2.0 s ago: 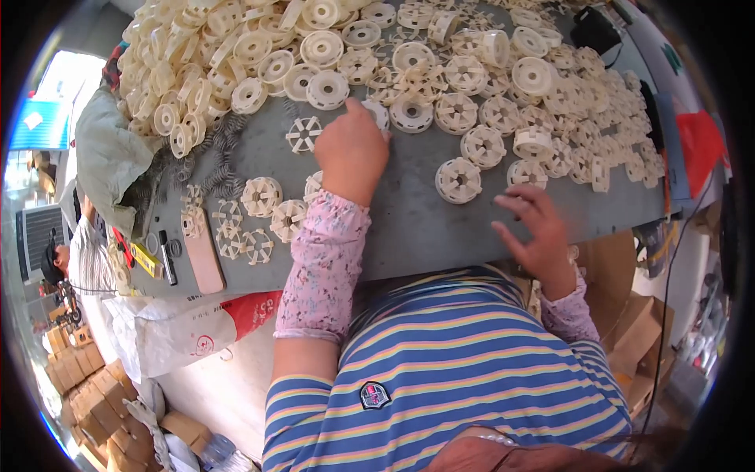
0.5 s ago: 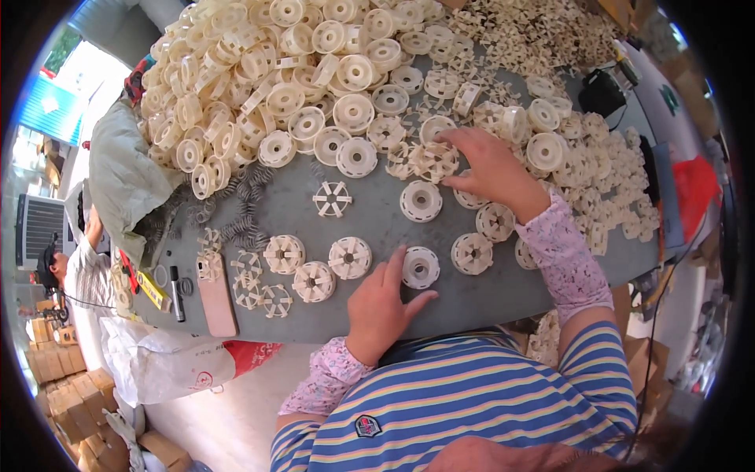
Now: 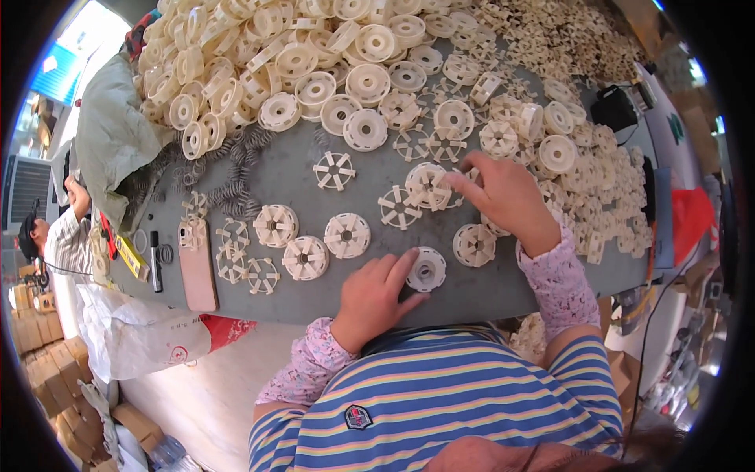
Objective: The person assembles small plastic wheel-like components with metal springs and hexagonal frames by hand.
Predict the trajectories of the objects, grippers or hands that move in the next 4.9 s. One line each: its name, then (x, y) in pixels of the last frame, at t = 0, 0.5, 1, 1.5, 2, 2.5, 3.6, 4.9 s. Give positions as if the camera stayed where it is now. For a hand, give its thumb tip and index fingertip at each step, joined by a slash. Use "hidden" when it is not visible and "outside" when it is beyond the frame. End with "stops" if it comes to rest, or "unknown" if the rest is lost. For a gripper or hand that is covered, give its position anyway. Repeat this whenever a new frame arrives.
white plastic wheel housing: (426, 269) (423, 278) (424, 282) (424, 283) (422, 283) (421, 285) (473, 244) (473, 244)
white plastic wheel housing: (427, 186) (427, 186) (427, 186) (427, 186) (427, 186) (427, 186) (431, 185) (441, 259)
hexagonal spoked plastic frame: (434, 185) (442, 186) (476, 275) (463, 296) (440, 287) (421, 284) (473, 244) (473, 244)
hexagonal spoked plastic frame: (399, 206) (399, 206) (399, 206) (399, 206) (399, 206) (399, 206) (399, 206) (340, 177)
hexagonal spoked plastic frame: hidden hidden (450, 185) (450, 185) (450, 185) (450, 185) (471, 200) (263, 168)
left hand: (421, 296)/(415, 251) (417, 303)/(416, 259) (420, 305)/(416, 263) (420, 299)/(413, 262) (422, 302)/(411, 266) (409, 293)/(410, 262) (436, 215)/(415, 166) (437, 280)/(433, 233)
right hand: (449, 181)/(465, 171) (441, 211)/(424, 155) (477, 304)/(469, 243) (471, 319)/(463, 272) (446, 313)/(440, 267) (426, 309)/(424, 268) (461, 229)/(468, 172) (357, 205)/(347, 160)

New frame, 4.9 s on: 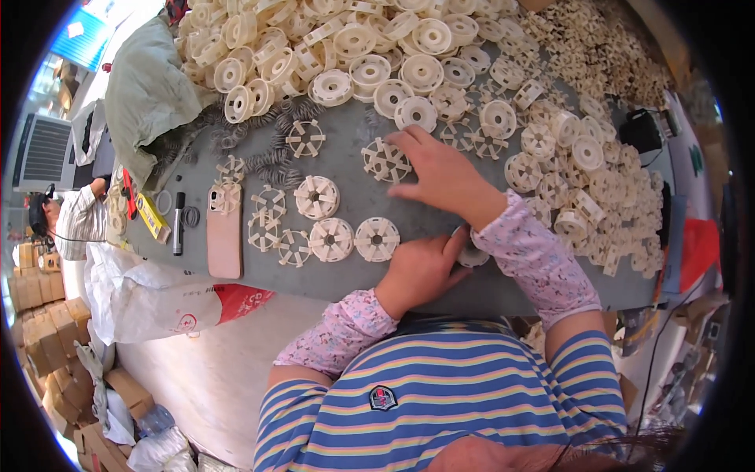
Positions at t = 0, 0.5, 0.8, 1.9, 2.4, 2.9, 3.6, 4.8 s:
white plastic wheel housing: (472, 250) (463, 261) (462, 262) (462, 263) (458, 257) (536, 221) stops
white plastic wheel housing: (415, 114) (415, 114) (415, 114) (415, 114) (415, 114) (415, 114) (424, 111) (474, 252)
hexagonal spoked plastic frame: (386, 159) (500, 199) (502, 256) (489, 267) (458, 257) (536, 221) stops
hexagonal spoked plastic frame: (487, 142) (487, 142) (487, 142) (487, 142) (487, 142) (487, 142) (474, 135) (488, 259)
left hand: (465, 271)/(468, 225) (462, 293)/(462, 237) (459, 287)/(462, 243) (457, 280)/(460, 245) (453, 269)/(452, 235) (444, 281)/(447, 263) (420, 140)/(406, 105) (449, 294)/(458, 256)
right hand: (399, 188)/(394, 144) (503, 230)/(504, 179) (506, 283)/(512, 236) (491, 293)/(499, 247) (463, 284)/(473, 244) (560, 175)/(565, 161) (485, 156)/(487, 134) (461, 302)/(461, 280)

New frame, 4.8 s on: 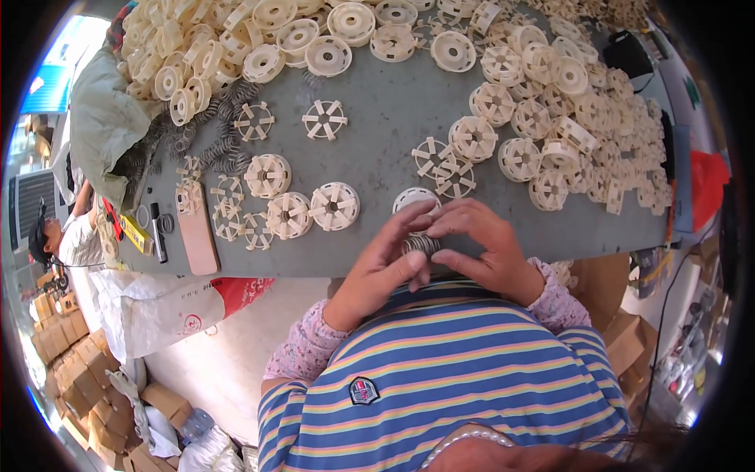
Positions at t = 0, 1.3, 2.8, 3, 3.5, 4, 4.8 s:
white plastic wheel housing: (415, 201) (415, 201) (415, 201) (415, 201) (415, 213) (427, 210) (481, 186)
white plastic wheel housing: (453, 51) (453, 51) (453, 51) (453, 51) (453, 51) (453, 51) (408, 166)
hexagonal spoked plastic frame: (432, 157) (432, 157) (338, 118) (334, 128) stops
hexagonal spoked plastic frame: (454, 176) (454, 176) (454, 176) (468, 207) (425, 217) (427, 212) (481, 186)
bunch of metal coil springs: (420, 244) hidden (330, 186) (382, 246) (387, 246) (393, 237) (377, 189)
left hand: (420, 253)/(428, 208) (435, 197)/(430, 177) (357, 174)/(336, 129) (410, 246)/(387, 189) (419, 247)/(397, 199) (413, 234)/(403, 196) (404, 187)/(382, 142)
right hand: (436, 261)/(431, 236) (481, 222)/(488, 177) (478, 239)/(491, 189) (475, 235)/(473, 190) (435, 247)/(437, 199) (438, 241)/(445, 198) (423, 168)/(404, 126)

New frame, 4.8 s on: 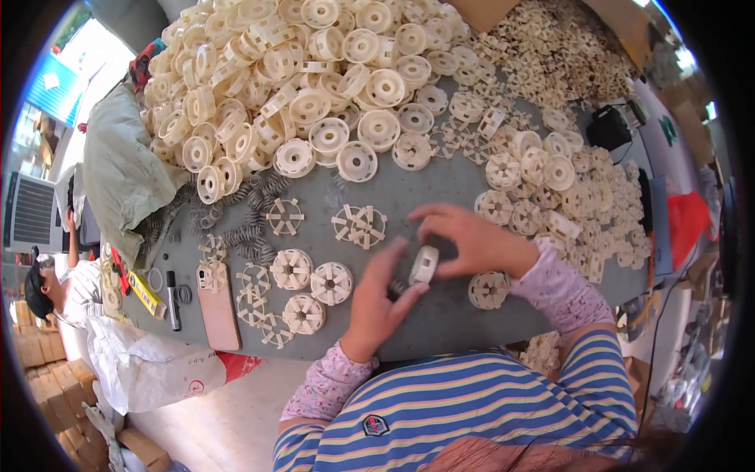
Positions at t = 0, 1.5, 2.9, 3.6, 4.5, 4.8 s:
white plastic wheel housing: (423, 265) (431, 332) (431, 332) (431, 332) (431, 317) (417, 308)
hexagonal spoked plastic frame: (410, 150) (410, 150) (410, 150) (410, 150) (416, 208) (422, 242)
bunch of metal coil springs: (396, 286) (385, 329) (418, 297) (407, 313) hidden hidden
metal coil spring: hidden hidden (428, 295) (457, 329) (431, 316) (418, 308)
left hand: (418, 284)/(402, 244) (365, 301)/(396, 285) (415, 306)/(414, 293) (397, 303)/(417, 324) (425, 342)/(418, 298) (424, 335)/(410, 289)
right hand: (435, 267)/(421, 230) (410, 324)/(404, 304) (439, 306)/(435, 290) (458, 336)/(452, 327) (422, 222)/(423, 201) (417, 264)/(424, 241)

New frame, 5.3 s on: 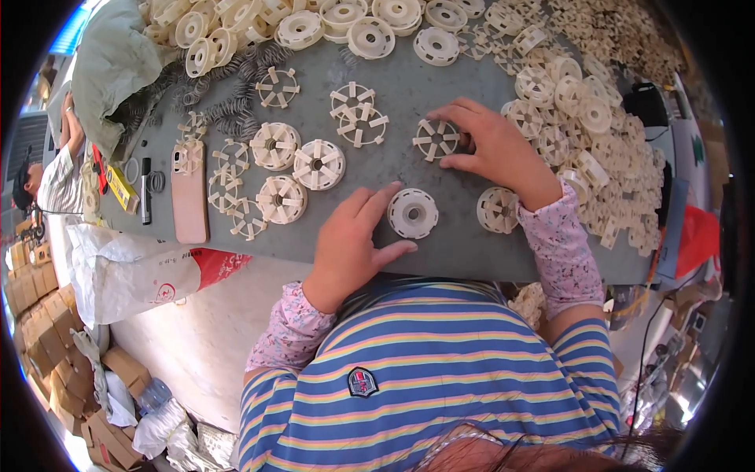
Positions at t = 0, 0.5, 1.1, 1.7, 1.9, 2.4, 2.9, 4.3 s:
white plastic wheel housing: (413, 212) (411, 214) (440, 228) stops
white plastic wheel housing: (435, 46) (435, 46) (435, 46) (435, 46) (435, 46) (429, 164) (412, 181) (410, 182)
hexagonal spoked plastic frame: (435, 138) (411, 214) (440, 228) stops
hexagonal spoked plastic frame: hidden hidden hidden hidden hidden (471, 37) (436, 87) (440, 160)
bunch of metal coil springs: hidden (380, 223) (393, 222) (385, 205) hidden hidden hidden hidden
left hand: (410, 247)/(398, 186) (406, 232)/(393, 195) (419, 233)/(410, 186) (394, 207)/(405, 201) (388, 212)/(403, 214) (433, 195)/(413, 138) (422, 214)/(400, 156) (420, 217)/(401, 157)
right hand: (446, 166)/(434, 121) (431, 241)/(405, 195) (446, 186)/(448, 140) (371, 71)/(369, 59) (361, 71)/(357, 57) (436, 179)/(438, 161) (442, 111)/(440, 86) (462, 136)/(455, 117)

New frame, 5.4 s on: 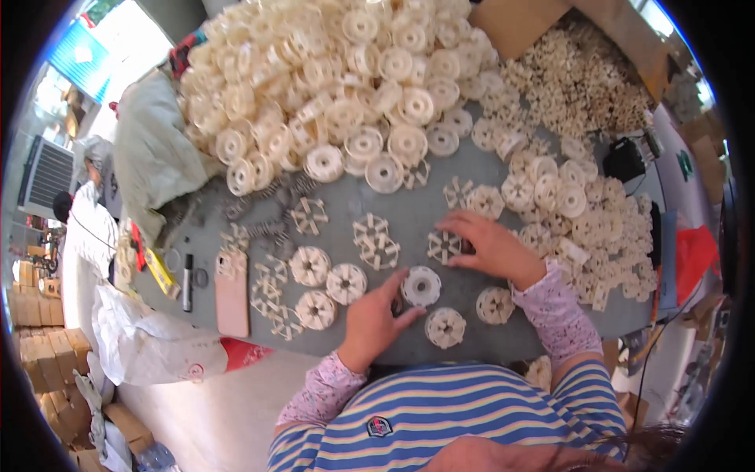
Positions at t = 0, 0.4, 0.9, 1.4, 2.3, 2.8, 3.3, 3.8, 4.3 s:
white plastic wheel housing: (420, 286) (415, 265) (416, 268) (416, 268) (416, 268) (416, 268) (418, 272) (427, 272) (457, 285)
hexagonal spoked plastic frame: (445, 245) (439, 233) (439, 233) (426, 229) (427, 232) (436, 235) (453, 247) (428, 272) (457, 285)
black and silver marker pen: (188, 282) (188, 282) (188, 282) (185, 269) outside hidden hidden hidden hidden
left hand: (420, 312)/(404, 269) (414, 287)/(400, 255) (277, 264)/(271, 258) (186, 278)/(176, 281) outside/(237, 13) (353, 255)/(359, 234) (423, 301)/(398, 262) (424, 290)/(409, 258) (407, 239)/(394, 213)
right hand: (453, 260)/(440, 223) (449, 256)/(438, 218) (443, 253)/(439, 219) (425, 247)/(423, 212) (413, 267)/(412, 234) (438, 261)/(438, 227) (460, 271)/(455, 228) (443, 293)/(425, 257) (468, 249)/(463, 212)

